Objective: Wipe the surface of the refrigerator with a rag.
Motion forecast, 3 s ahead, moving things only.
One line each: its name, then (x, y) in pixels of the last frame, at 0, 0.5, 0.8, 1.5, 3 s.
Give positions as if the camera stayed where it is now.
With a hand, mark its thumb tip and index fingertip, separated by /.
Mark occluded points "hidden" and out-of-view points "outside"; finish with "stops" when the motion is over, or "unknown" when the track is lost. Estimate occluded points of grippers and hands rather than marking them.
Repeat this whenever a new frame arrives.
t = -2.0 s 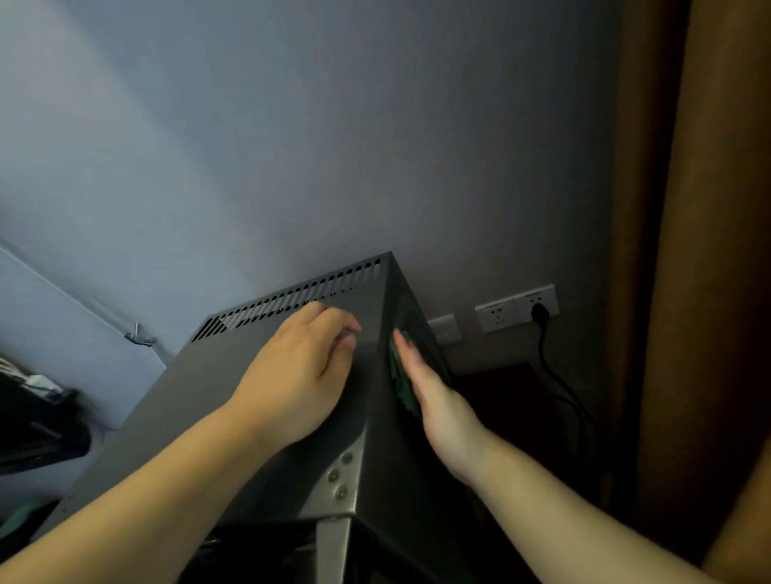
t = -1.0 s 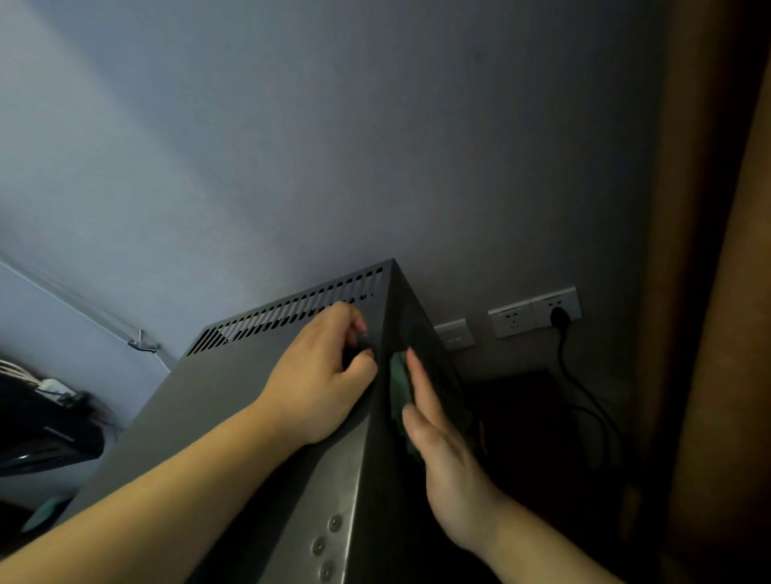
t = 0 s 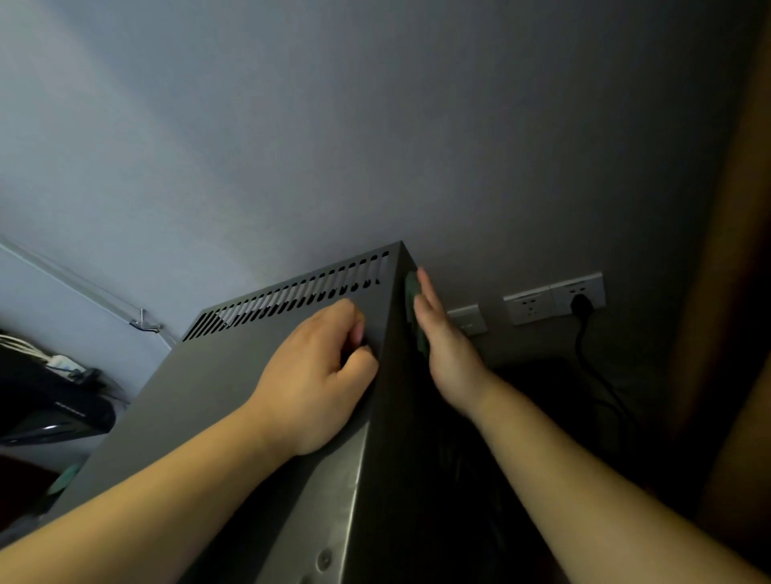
green cleaning rag: (414, 311) (424, 317) (465, 382) (459, 431) (475, 416)
left hand: (368, 351)/(359, 350) (369, 351)/(361, 349) (371, 351)/(365, 348) (370, 352)/(369, 349) (423, 329)/(411, 331)
right hand: (416, 289)/(418, 261) (433, 290)/(429, 272) (465, 332)/(440, 349) (460, 409)/(456, 379) (492, 391)/(484, 376)

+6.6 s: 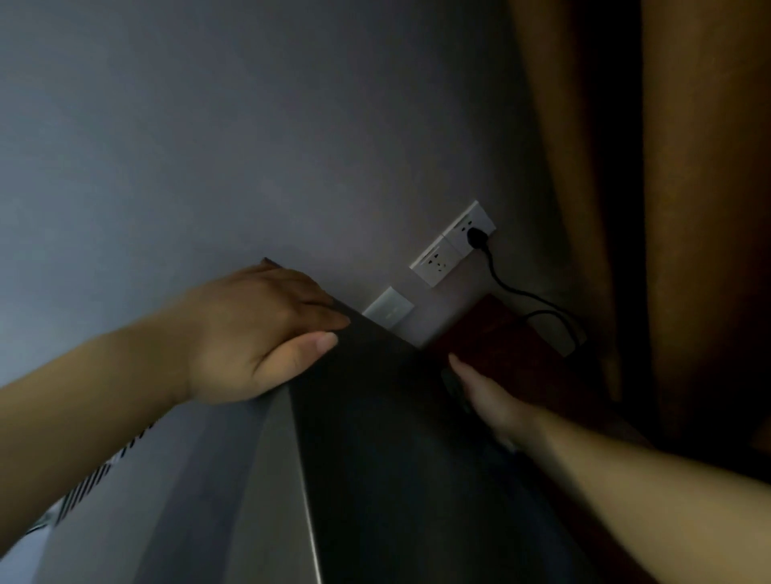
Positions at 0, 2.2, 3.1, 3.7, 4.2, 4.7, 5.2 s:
green cleaning rag: (455, 390) hidden outside outside hidden outside outside
left hand: (333, 328)/(348, 324) outside unknown

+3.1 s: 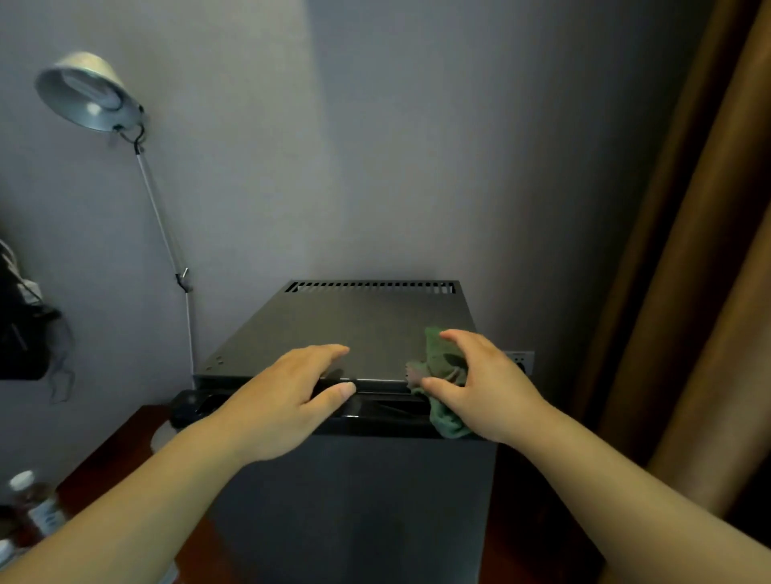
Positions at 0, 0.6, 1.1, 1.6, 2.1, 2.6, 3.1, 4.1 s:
green cleaning rag: (442, 376) (417, 341) (410, 364) (399, 351) (295, 360) (165, 355) (231, 353) (239, 351)
left hand: (351, 382)/(351, 337) (356, 337)/(364, 284) (415, 374)/(425, 309) (389, 346)/(408, 329) (289, 336)/(264, 351) (160, 326)/(134, 348) (230, 348)/(226, 336) (237, 355)/(245, 329)
right hand: (422, 378)/(440, 328) (418, 296)/(439, 281) (475, 290)/(461, 294) (461, 288)/(444, 302) (361, 292)/(351, 313) (239, 317)/(252, 321) (226, 333)/(250, 309) (228, 331)/(254, 308)

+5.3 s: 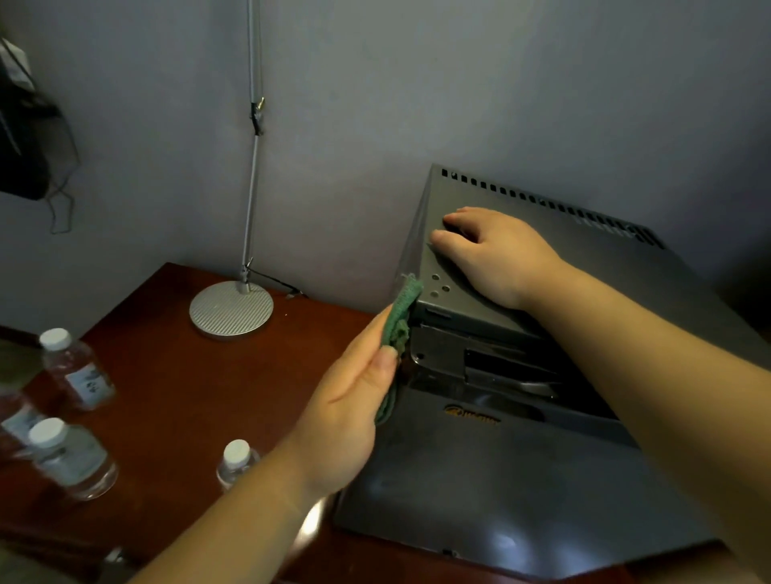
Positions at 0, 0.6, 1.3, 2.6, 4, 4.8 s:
green cleaning rag: (398, 335) (397, 339) (390, 366) (339, 497) (342, 486) (374, 344)
left hand: (398, 351)/(414, 303) (397, 357)/(409, 304) (406, 401)/(398, 340) (360, 514)/(344, 463) (361, 513)/(348, 451) (389, 380)/(390, 324)
right hand: (434, 233)/(452, 241) (426, 311)/(451, 258) (407, 369)/(451, 289) (386, 424)/(480, 354) (400, 417)/(482, 356) (389, 361)/(447, 299)

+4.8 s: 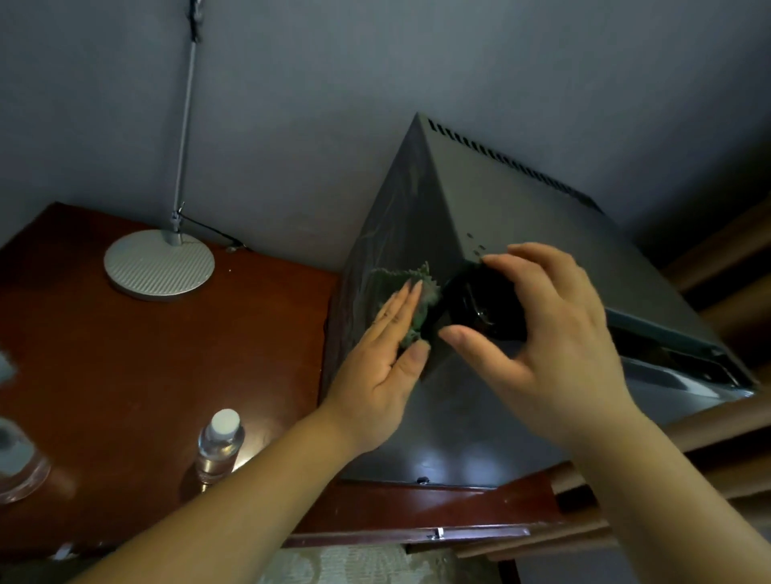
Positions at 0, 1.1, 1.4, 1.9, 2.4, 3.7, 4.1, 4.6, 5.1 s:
green cleaning rag: (405, 303) (423, 257) (420, 247) (418, 178) (410, 148) (383, 198) (380, 195) (407, 135) (423, 116)
left hand: (425, 337)/(418, 283) (428, 251)/(421, 230) (419, 241)/(425, 216) (415, 172)/(413, 150) (409, 139)/(405, 124) (391, 197)/(384, 183) (387, 192)/(380, 180) (413, 138)/(407, 119) (420, 125)/(429, 103)
right hand: (453, 320)/(491, 259) (472, 255)/(471, 217) (472, 223)/(467, 212) (435, 156)/(444, 134) (426, 142)/(435, 122) (420, 139)/(430, 119) (420, 137)/(430, 119) (422, 135)/(430, 120) (421, 140)/(443, 113)

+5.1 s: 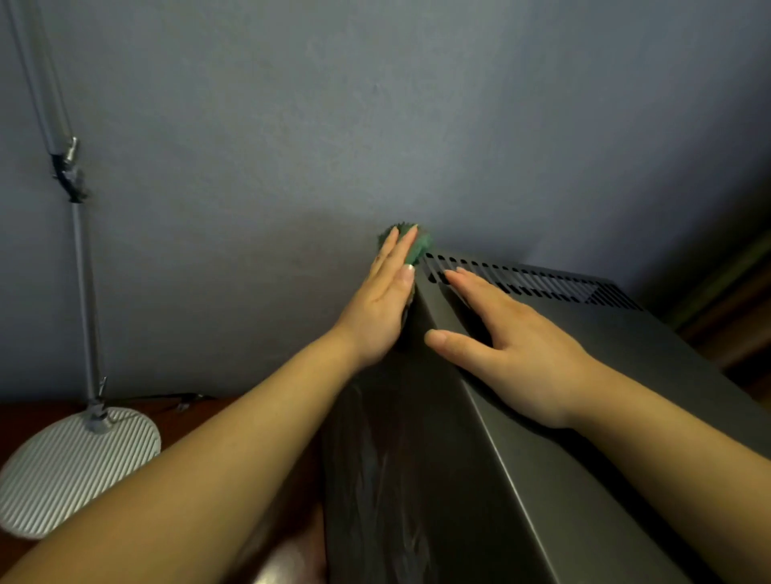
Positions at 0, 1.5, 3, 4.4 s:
green cleaning rag: (410, 253) (388, 443) (491, 525) (496, 503)
left hand: (409, 268)/(414, 231) (405, 449)/(391, 399) outside/(507, 485) outside/(499, 468)
right hand: (431, 334)/(444, 262) (469, 452)/(468, 342) (536, 383)/(502, 332) (525, 398)/(497, 344)

